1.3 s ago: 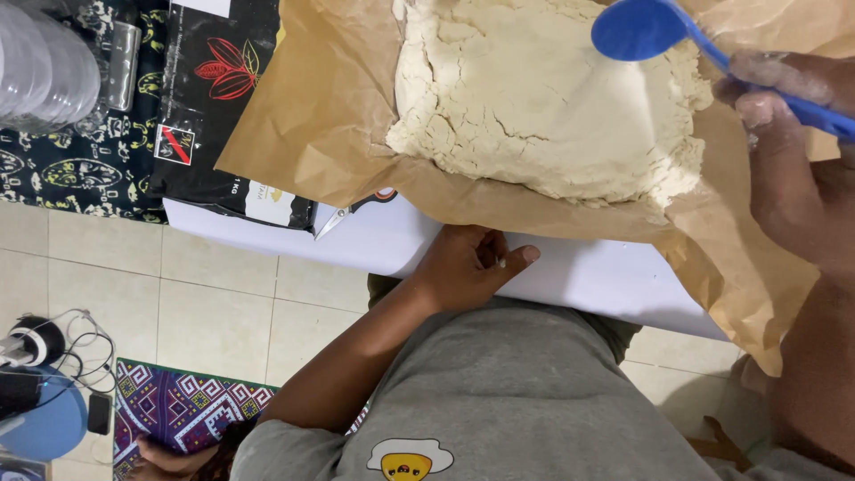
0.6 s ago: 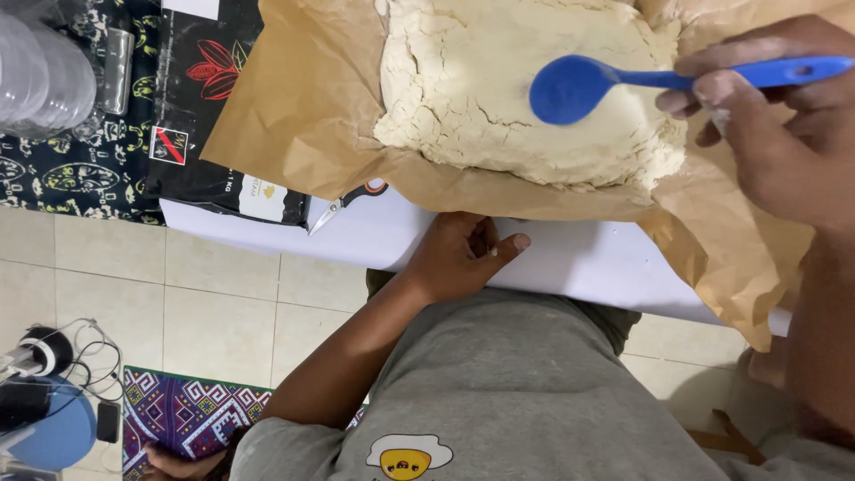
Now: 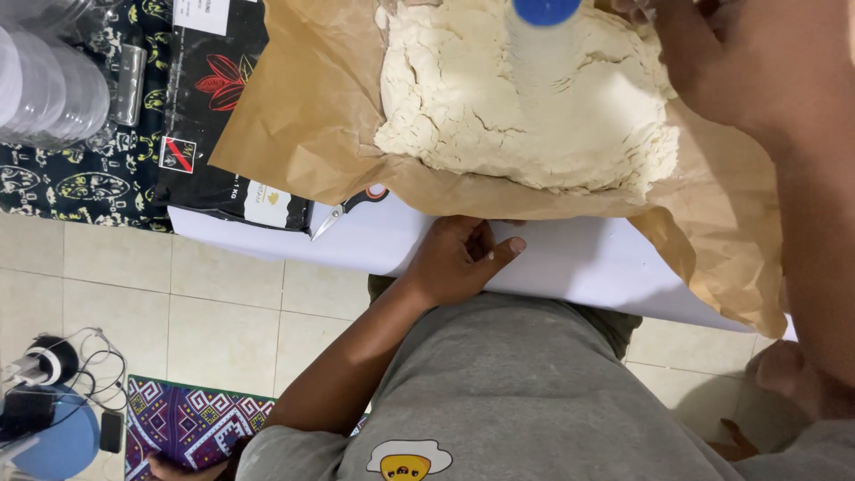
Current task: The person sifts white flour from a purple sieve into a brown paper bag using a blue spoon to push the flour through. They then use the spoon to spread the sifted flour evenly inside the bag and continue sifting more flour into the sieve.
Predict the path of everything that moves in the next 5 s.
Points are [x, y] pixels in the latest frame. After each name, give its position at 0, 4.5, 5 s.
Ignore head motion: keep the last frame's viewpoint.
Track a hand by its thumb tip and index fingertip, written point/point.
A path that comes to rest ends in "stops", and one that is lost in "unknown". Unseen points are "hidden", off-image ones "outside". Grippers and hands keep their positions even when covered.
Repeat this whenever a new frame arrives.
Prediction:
blue plastic spoon: [550, 8] hidden [710, 25]
left hand: [519, 244]/[482, 260] [506, 227]/[492, 256] [512, 238]/[487, 271]

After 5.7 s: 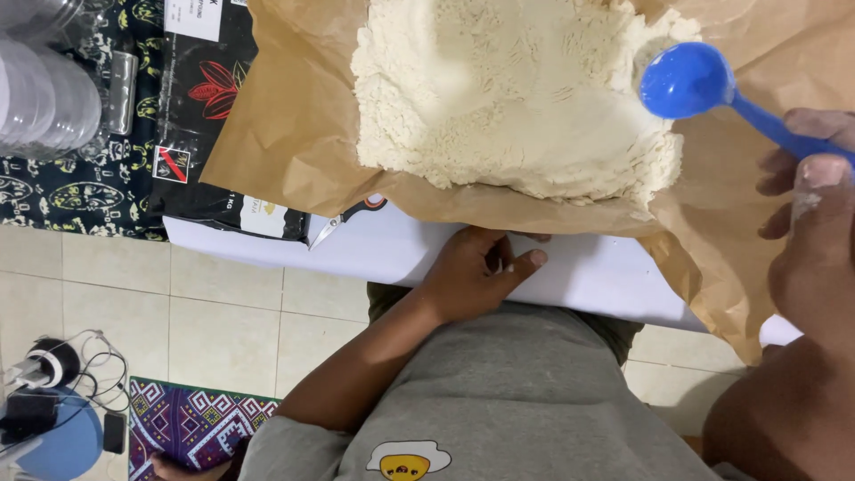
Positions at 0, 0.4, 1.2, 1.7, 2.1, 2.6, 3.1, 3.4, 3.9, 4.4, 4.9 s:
blue plastic spoon: [748, 110] [607, 164] [609, 105] [663, 152] [701, 191] [634, 130] [639, 36] [584, 9] [483, 98] [533, 126] [591, 61]
left hand: [539, 257]/[542, 243] [527, 240]/[538, 234] [526, 242]/[535, 230] [528, 245]/[526, 240] stops
right hand: [839, 155]/[799, 127] [645, 208]/[621, 182] [654, 158]/[638, 138] [711, 189]/[703, 180] [769, 236]/[759, 224] [687, 182]/[665, 164] [673, 79]/[652, 56] [629, 39]/[605, 17] [520, 123]/[500, 96] [566, 168]/[542, 143] [637, 76]/[621, 62]

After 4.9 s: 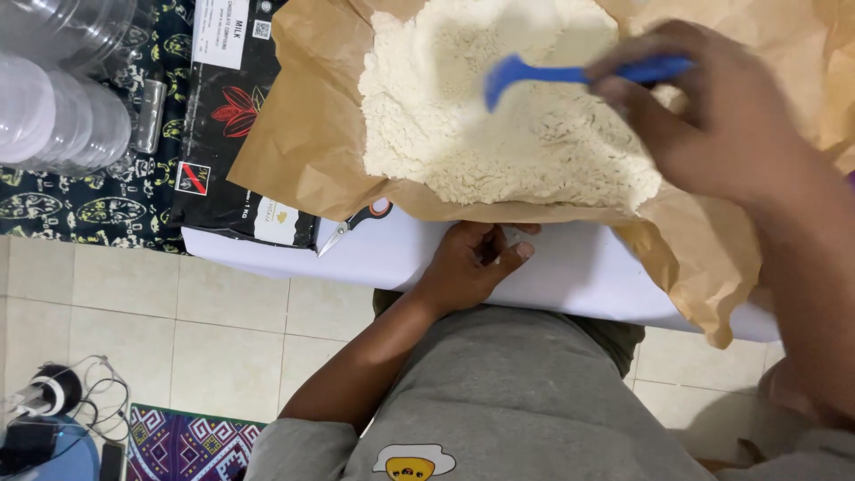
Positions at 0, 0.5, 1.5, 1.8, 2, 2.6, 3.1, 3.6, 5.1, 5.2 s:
blue plastic spoon: [568, 75] [620, 84] [710, 83] [713, 107] [718, 161] [642, 69] [694, 113] [668, 156] [682, 187] [674, 189]
left hand: [526, 249]/[532, 234] [519, 246]/[525, 234] [518, 249]/[518, 234] [520, 252]/[522, 239] [524, 253]/[527, 239] [530, 258]/[534, 240] [546, 279]/[546, 262] [615, 318]/[621, 308] outside outside
right hand: [608, 86]/[594, 76] [673, 82]/[661, 89] [748, 120]/[736, 101] [755, 154]/[733, 146] [803, 177]/[773, 159] [687, 101]/[662, 84] [733, 157]/[714, 134] [709, 217]/[697, 196] [707, 245]/[701, 234] [707, 246]/[697, 232]

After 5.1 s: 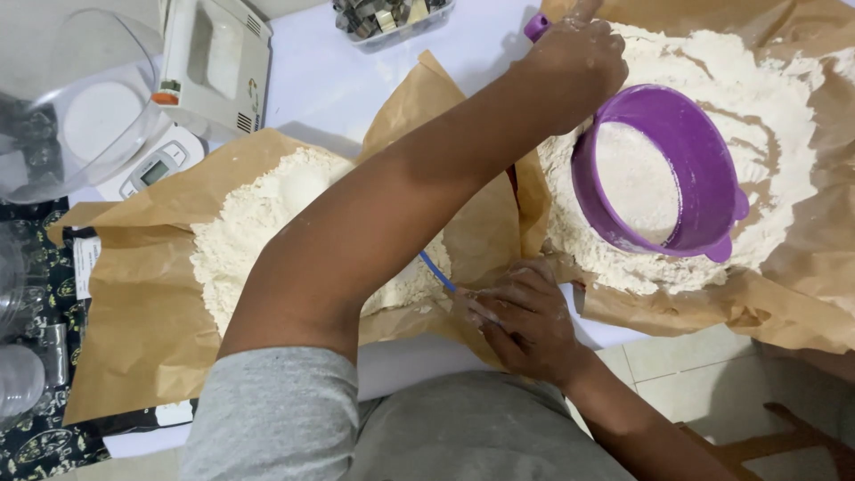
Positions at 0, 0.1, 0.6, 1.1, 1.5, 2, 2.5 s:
blue plastic spoon: [441, 275] [439, 277] [445, 279] [439, 285] [457, 283] [509, 273] [457, 236]
purple sieve with handle: [655, 171] [654, 176] [726, 156] [743, 129] [731, 129] [659, 111] [311, 155]
left hand: [575, 68]/[582, 88] [577, 76]/[587, 87] [616, 93]/[610, 92] [583, 101]/[584, 120] [628, 97]/[599, 96] [527, 108]/[508, 79] [180, 255]/[169, 253]
right hand: [480, 313]/[470, 307] [482, 313]/[469, 305] [476, 314]/[469, 302] [473, 317]/[460, 308] [498, 312]/[483, 287] [596, 283]/[575, 282] [518, 263]/[506, 241]

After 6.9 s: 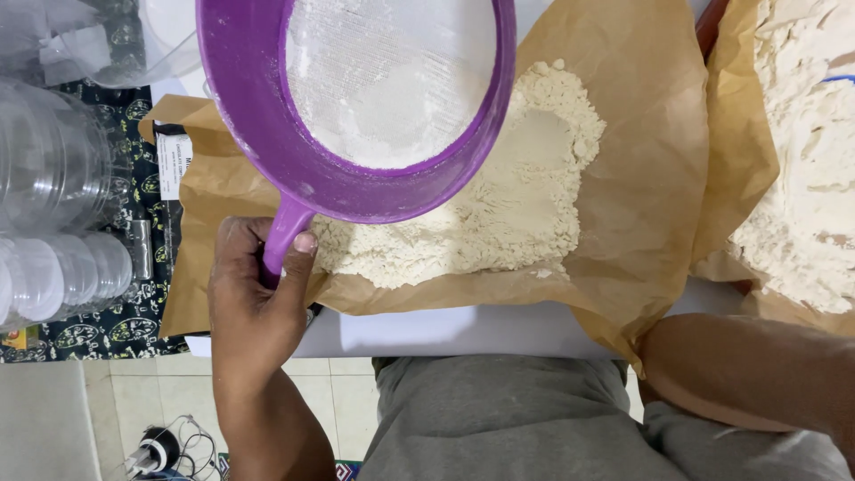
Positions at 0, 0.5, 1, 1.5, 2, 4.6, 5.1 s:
blue plastic spoon: [839, 79] [839, 79] [839, 79] [839, 79] hidden hidden outside
purple sieve with handle: [367, 80] [428, 139] [448, 151] [433, 155] [454, 122] [358, 200] [362, 203]
left hand: [303, 236]/[290, 252] [290, 279]/[264, 255] [276, 295]/[249, 258] [265, 279]/[222, 245] [287, 339]/[275, 232] [142, 263]/[135, 255] [213, 233]/[141, 255]

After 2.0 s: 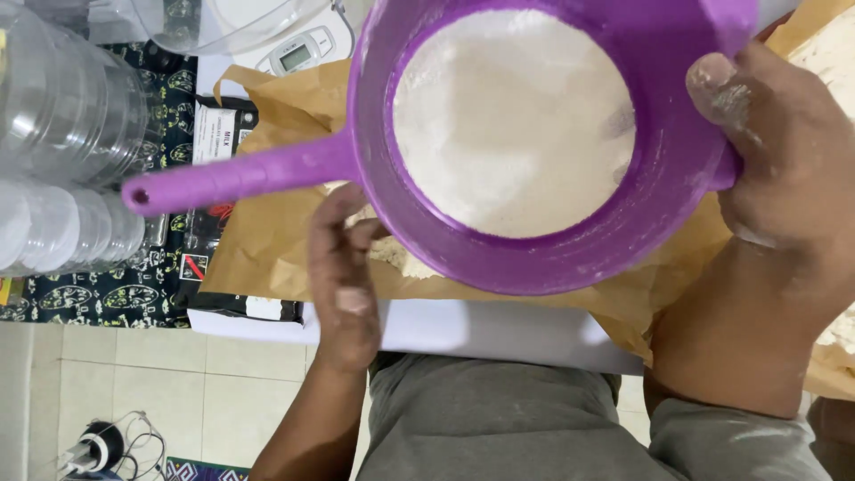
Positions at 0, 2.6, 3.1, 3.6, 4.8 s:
purple sieve with handle: [524, 123] [442, 175] [447, 176] [446, 186] [483, 195]
left hand: [356, 297]/[343, 200] [240, 201]/[262, 181] [306, 184]/[271, 181] [263, 208]/[275, 187] [302, 205]/[323, 185]

